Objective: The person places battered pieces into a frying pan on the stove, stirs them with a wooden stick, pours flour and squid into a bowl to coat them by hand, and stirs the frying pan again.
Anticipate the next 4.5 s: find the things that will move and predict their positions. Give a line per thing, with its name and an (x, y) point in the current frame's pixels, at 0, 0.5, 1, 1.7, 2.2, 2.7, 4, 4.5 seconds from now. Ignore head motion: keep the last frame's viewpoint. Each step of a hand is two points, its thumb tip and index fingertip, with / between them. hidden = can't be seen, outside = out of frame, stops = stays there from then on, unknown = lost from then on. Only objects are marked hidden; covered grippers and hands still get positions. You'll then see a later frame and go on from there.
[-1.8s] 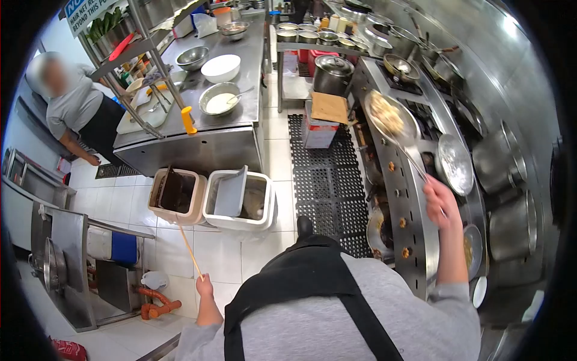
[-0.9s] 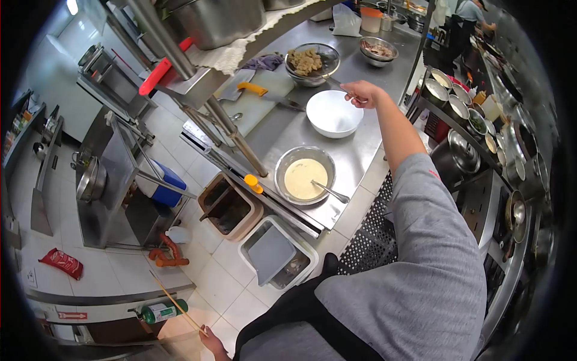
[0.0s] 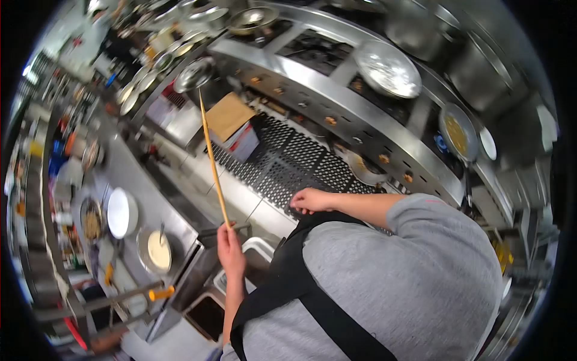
long wooden stick: (213, 163) (342, 73) (406, 80) (400, 75) (393, 78) (408, 82) hidden (411, 83)
small metal bowl of batter: (155, 250) (155, 250) (155, 250) (155, 250) (155, 250) (155, 250) (199, 167) (324, 72)
metal spoon: (162, 234) hidden hidden hidden hidden hidden (216, 187) (340, 86)
left hand: (231, 229)/(233, 224) (360, 105)/(364, 107) (359, 70)/(346, 71) (361, 61)/(355, 63) (302, 114)/(292, 107) (259, 215)/(253, 213) (205, 183)/(195, 185) (315, 75)/(304, 68)
right hand: (293, 202)/(291, 205) (369, 130)/(364, 125) (432, 111)/(427, 100) (425, 103)/(421, 93) (419, 104)/(415, 98) (431, 105)/(429, 97) (372, 63)/(373, 63) (387, 44)/(389, 44)

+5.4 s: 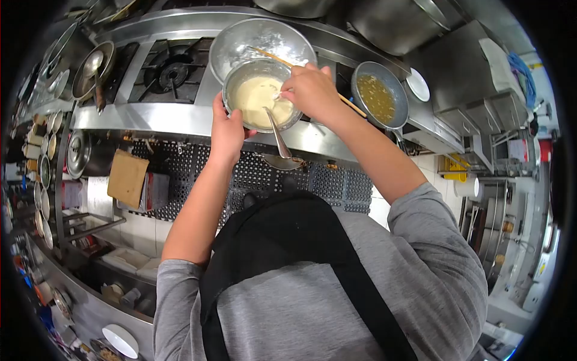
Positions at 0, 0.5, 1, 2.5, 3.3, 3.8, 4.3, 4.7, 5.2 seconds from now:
small metal bowl of batter: (262, 95) (347, 84) (359, 78) (361, 66) (257, 49) (181, 81) (208, 67) (266, 57) (310, 58)
metal spoon: (276, 130) (349, 116) (362, 107) (361, 95) (272, 79) (200, 108) (227, 98) (277, 90) (315, 92)
coated squid piece: (276, 96) (366, 84) (374, 82) (400, 70) hidden hidden hidden hidden hidden
coated squid piece: hidden hidden hidden hidden hidden hidden (273, 52) (275, 39) (321, 53)
left hand: (239, 111)/(229, 93) (323, 91)/(314, 77) (339, 86)/(328, 72) (342, 69)/(329, 54) (235, 64)/(221, 53) (162, 103)/(150, 97) (189, 88)/(179, 75) (243, 71)/(232, 57) (284, 67)/(271, 52)
right hand: (286, 94)/(288, 91) (373, 86)/(369, 87) (378, 84)/(378, 81) (405, 67)/(404, 66) (334, 37)/(333, 32) (269, 74)/(270, 73) (279, 52)/(281, 49) (287, 33)/(286, 28) (325, 48)/(323, 47)

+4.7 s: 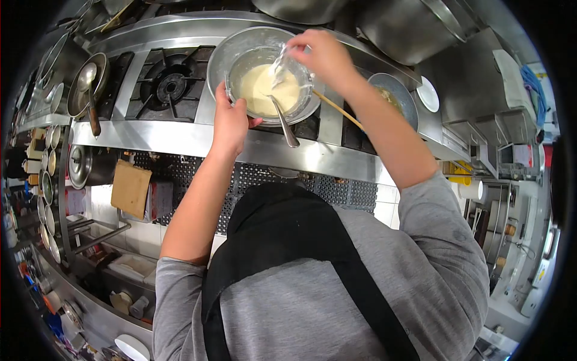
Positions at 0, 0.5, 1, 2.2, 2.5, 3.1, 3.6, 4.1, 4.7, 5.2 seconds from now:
small metal bowl of batter: (269, 84) (316, 84) (366, 90) (352, 77) (291, 66) (170, 102) (228, 82) (317, 83) (382, 91) (368, 81)
metal spoon: (282, 120) (324, 121) (368, 124) (356, 107) (302, 104) (195, 133) (246, 119) (323, 123) (383, 125) (372, 109)
coated squid piece: (279, 63) (331, 77) (398, 84) (398, 112) (396, 104) hidden hidden hidden hidden hidden
coated squid piece: hidden hidden hidden hidden hidden hidden (273, 51) (329, 87) (406, 84) (404, 120)
left hand: (244, 100)/(231, 81) (290, 95)/(275, 74) (346, 94)/(335, 74) (335, 85)/(315, 68) (266, 85)/(250, 68) (152, 130)/(138, 120) (203, 103)/(192, 85) (290, 94)/(274, 72) (364, 96)/(351, 77) (353, 88)/(337, 70)
right hand: (292, 54)/(292, 46) (336, 70)/(333, 68) (397, 75)/(401, 72) (402, 107)/(401, 104) (410, 69)/(409, 63) (274, 81)/(270, 80) (286, 52)/(289, 49) (341, 83)/(336, 80) (417, 84)/(416, 79) (411, 120)/(411, 119)

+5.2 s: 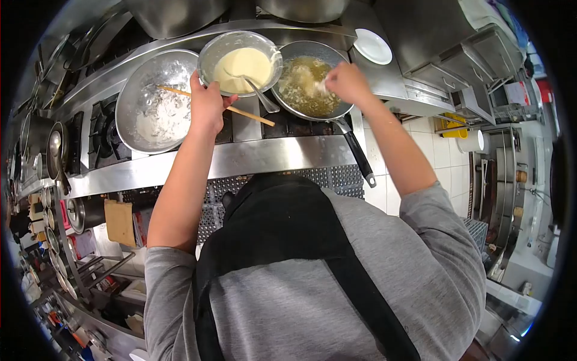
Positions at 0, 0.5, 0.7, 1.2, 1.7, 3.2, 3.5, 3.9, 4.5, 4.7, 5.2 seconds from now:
small metal bowl of batter: (240, 64) (136, 102) (97, 141) (82, 180) (108, 147) (269, 59) (243, 59) (164, 88) (80, 178) (81, 185) (101, 157)
metal spoon: (258, 92) (160, 126) (121, 160) (101, 192) (127, 166) (284, 92) (261, 87) (188, 114) (101, 192) (100, 198) (120, 176)
coated squid piece: hidden hidden hidden hidden (118, 123) (302, 46) (329, 58) hidden hidden hidden hidden
left hand: (217, 83)/(203, 71) (118, 133)/(109, 123) (89, 172)/(83, 164) (79, 205)/(73, 199) (101, 171)/(95, 160) (244, 75)/(235, 60) (221, 77)/(208, 65) (145, 117)/(133, 108) (77, 205)/(70, 199) (78, 210)/(72, 204) (95, 180)/(89, 171)
right hand: (329, 83)/(331, 82) (229, 36)/(234, 31) (170, 83)/(172, 83) (171, 98)/(172, 97) (118, 114)/(119, 107) (309, 41)/(306, 41) (334, 56)/(334, 57) (315, 32)/(320, 32) (164, 102)/(168, 99) (160, 102)/(164, 97) (132, 91)/(138, 82)

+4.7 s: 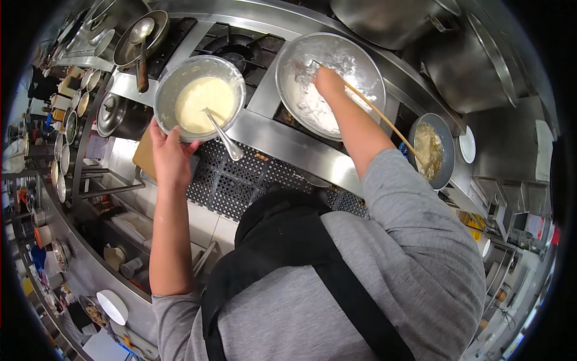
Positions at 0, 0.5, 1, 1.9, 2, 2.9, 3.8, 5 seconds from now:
small metal bowl of batter: (199, 97) (263, 91) (360, 104) (422, 130) (426, 130) (414, 110) (208, 97) (399, 122)
metal spoon: (220, 132) (276, 129) (360, 145) (414, 164) (418, 163) (407, 142) (228, 132) (392, 159)
coated squid piece: hidden (351, 64) (363, 119) (455, 141) (468, 143) hidden hidden hidden
left hand: (176, 125)/(164, 111) (235, 110)/(224, 91) (336, 111)/(325, 86) (403, 134)/(397, 109) (409, 132)/(403, 110) (398, 115)/(386, 91) (183, 123)/(168, 108) (376, 126)/(372, 103)
right hand: (315, 79)/(320, 77) (353, 67)/(356, 63) (370, 122)/(369, 116) (464, 139)/(464, 136) (477, 143)/(476, 140) (465, 164)/(465, 161) (333, 94)/(335, 95) (419, 132)/(416, 128)

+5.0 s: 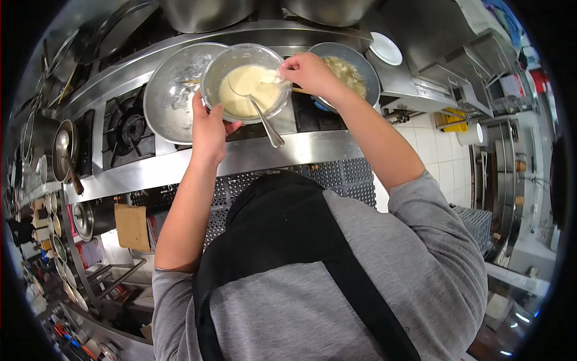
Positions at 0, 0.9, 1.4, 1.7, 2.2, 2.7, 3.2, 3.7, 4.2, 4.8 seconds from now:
small metal bowl of batter: (246, 83) (317, 62) (272, 59) (217, 77) (111, 153) (118, 162) (151, 123) (195, 96) (262, 57) (239, 57)
metal spoon: (264, 119) (330, 93) (292, 87) (240, 103) (138, 170) (143, 180) (178, 144) (221, 126) (284, 85) (263, 79)
coated squid piece: (273, 78) (346, 61) (350, 78) hidden hidden hidden hidden hidden hidden hidden
coated squid piece: hidden hidden hidden hidden hidden (190, 109) (173, 117) (212, 96) (293, 37) (329, 75)
left hand: (221, 106)/(210, 89) (297, 74)/(283, 59) (256, 75)/(236, 65) (197, 101)/(180, 91) (105, 185)/(92, 180) (112, 189)/(102, 183) (140, 148)/(130, 135) (177, 120)/(163, 104) (238, 77)/(221, 65) (221, 78)/(200, 71)
right hand: (279, 74)/(277, 73) (352, 57)/(345, 55) (356, 77)/(355, 76) (367, 44)/(368, 42) (210, 108)/(205, 111) (192, 109)/(193, 104) (179, 112)/(177, 107) (220, 93)/(220, 89) (304, 30)/(303, 28) (331, 75)/(332, 68)

